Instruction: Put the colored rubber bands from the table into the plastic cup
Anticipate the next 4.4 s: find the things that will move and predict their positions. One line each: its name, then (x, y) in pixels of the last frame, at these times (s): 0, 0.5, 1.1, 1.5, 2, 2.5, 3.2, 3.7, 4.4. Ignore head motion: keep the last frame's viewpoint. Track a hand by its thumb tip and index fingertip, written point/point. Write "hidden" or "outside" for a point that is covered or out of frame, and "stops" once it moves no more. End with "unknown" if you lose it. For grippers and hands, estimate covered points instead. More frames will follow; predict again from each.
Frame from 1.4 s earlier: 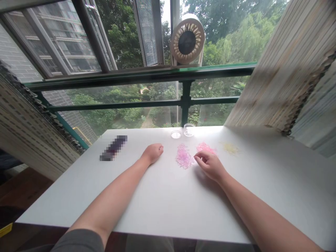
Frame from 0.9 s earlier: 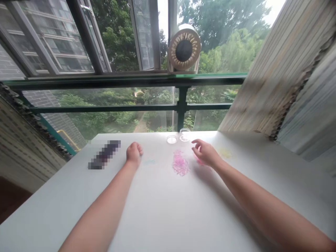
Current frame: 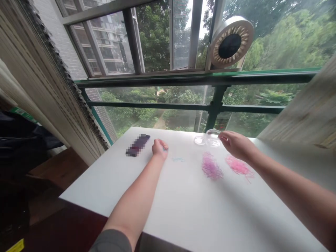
clear plastic cup: (213, 138) (187, 175) (192, 176) stops
blue rubber bands: (171, 152) (178, 156) hidden hidden hidden hidden hidden hidden (192, 180)
left hand: (160, 137)/(159, 143) (177, 136)/(173, 144) (198, 150)/(190, 159) (198, 160)/(192, 167) (196, 152)/(192, 160) (198, 160)/(194, 167) (192, 165)/(189, 169) (198, 165)/(191, 169) (203, 159)/(193, 170)
right hand: (223, 139)/(219, 140) (197, 175)/(193, 177) (198, 180)/(195, 183) stops

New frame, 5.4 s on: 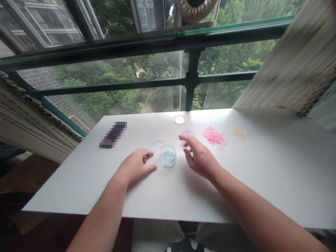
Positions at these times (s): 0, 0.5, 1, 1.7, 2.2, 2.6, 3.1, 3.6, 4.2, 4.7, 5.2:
left hand: (156, 167)/(153, 157) (155, 156)/(154, 150) (152, 157)/(153, 157) (160, 154)/(161, 154) (153, 150)/(156, 149) (164, 153)/(169, 153) (157, 146)/(158, 139) (161, 143)/(162, 136) (159, 141)/(160, 142) (152, 140)/(152, 142) (165, 152)/(168, 154)
right hand: (187, 151)/(179, 138) (183, 150)/(178, 147) (172, 162)/(172, 151) (166, 142)/(153, 141) (162, 143)/(164, 145) (166, 137)/(163, 139) (167, 151)/(164, 155) (166, 143)/(163, 145) (170, 141)/(168, 142) (170, 140)/(169, 142) (190, 133)/(184, 133)

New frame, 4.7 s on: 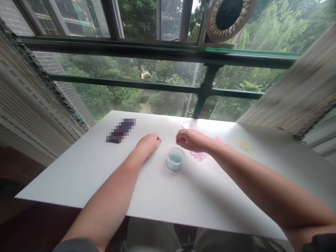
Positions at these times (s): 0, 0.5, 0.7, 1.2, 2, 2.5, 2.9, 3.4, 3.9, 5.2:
clear plastic cup: (175, 159) (175, 159) (175, 159) (174, 158) (174, 158) (174, 157) (174, 157) (175, 157) (178, 160) (183, 156)
blue rubber bands: (175, 161) (175, 161) (175, 161) (174, 158) (174, 157) (174, 157) (174, 157) (175, 158) (178, 161) (183, 158)
purple rubber bands: (198, 154) (198, 154) (198, 154) (198, 152) (198, 148) (197, 148) (197, 148) hidden hidden (183, 151)
left hand: (160, 141)/(159, 143) (175, 154)/(177, 157) (174, 149)/(179, 149) (176, 162)/(180, 143) (177, 165)/(181, 148) (177, 165)/(181, 148) (177, 165)/(181, 148) (177, 167)/(181, 148) (180, 173)/(184, 151) (191, 165)/(189, 154)
right hand: (180, 144)/(178, 145) (202, 139)/(195, 138) (201, 154)/(197, 133) (183, 157)/(186, 137) (196, 150)/(190, 140) (196, 150)/(192, 149) (196, 148)/(192, 148) (199, 153)/(198, 156) (209, 143)/(211, 147) (189, 148)/(186, 148)

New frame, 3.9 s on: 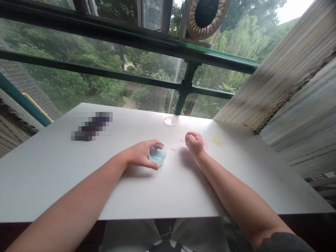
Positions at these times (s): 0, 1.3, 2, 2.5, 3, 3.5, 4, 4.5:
clear plastic cup: (157, 156) (160, 152) (162, 153) (161, 150) (158, 148) (146, 134) stops
purple rubber bands: hidden (153, 148) (156, 150) (155, 146) (154, 146) (144, 132) (147, 134) (148, 135)
left hand: (157, 169)/(163, 147) (169, 161)/(167, 150) (169, 158)/(169, 146) (168, 158)/(166, 144) (166, 155)/(165, 144) (153, 139)/(149, 127) stops
right hand: (187, 139)/(189, 142) (167, 144)/(164, 145) (166, 133)/(160, 141) (166, 142)/(164, 142) (166, 141)/(160, 145) (196, 151)/(191, 149) (188, 145)/(186, 148) (183, 140)/(180, 140)

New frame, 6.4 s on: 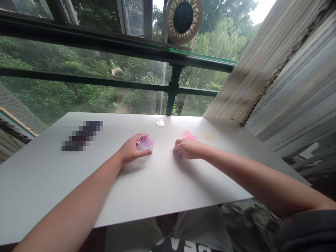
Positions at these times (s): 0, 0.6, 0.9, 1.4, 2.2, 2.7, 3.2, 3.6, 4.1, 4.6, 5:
clear plastic cup: (145, 144) (152, 149) (154, 153) (153, 151) (152, 150) (152, 149) (153, 150) stops
purple rubber bands: (145, 142) (152, 148) (155, 150) (153, 150) (151, 147) (152, 147) (152, 148) (153, 149) (152, 148) (154, 150) (152, 151)
left hand: (152, 152)/(149, 137) (156, 159)/(156, 142) (159, 162)/(160, 147) (159, 161)/(159, 146) (158, 158)/(157, 142) (157, 160)/(156, 142) (158, 161)/(157, 143) (158, 160)/(157, 142) (158, 161)/(157, 143) (158, 162)/(158, 143) (158, 163)/(158, 148)
right hand: (181, 154)/(177, 156) (180, 150)/(178, 152) (162, 144)/(158, 144) (159, 146)/(153, 149) (171, 149)/(155, 148) (186, 151)/(183, 153) (181, 152)/(181, 155) (174, 157)/(171, 155) (183, 156)/(182, 159) (171, 137)/(171, 137) (157, 149)/(156, 151)

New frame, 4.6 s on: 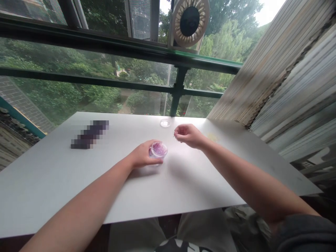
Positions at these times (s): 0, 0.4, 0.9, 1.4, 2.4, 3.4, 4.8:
right hand: (176, 138)/(175, 138) (161, 149)/(160, 151) (162, 144)/(160, 147) (162, 157)/(160, 153) (195, 160)/(195, 134) (178, 157)/(175, 159) (199, 164)/(201, 137)

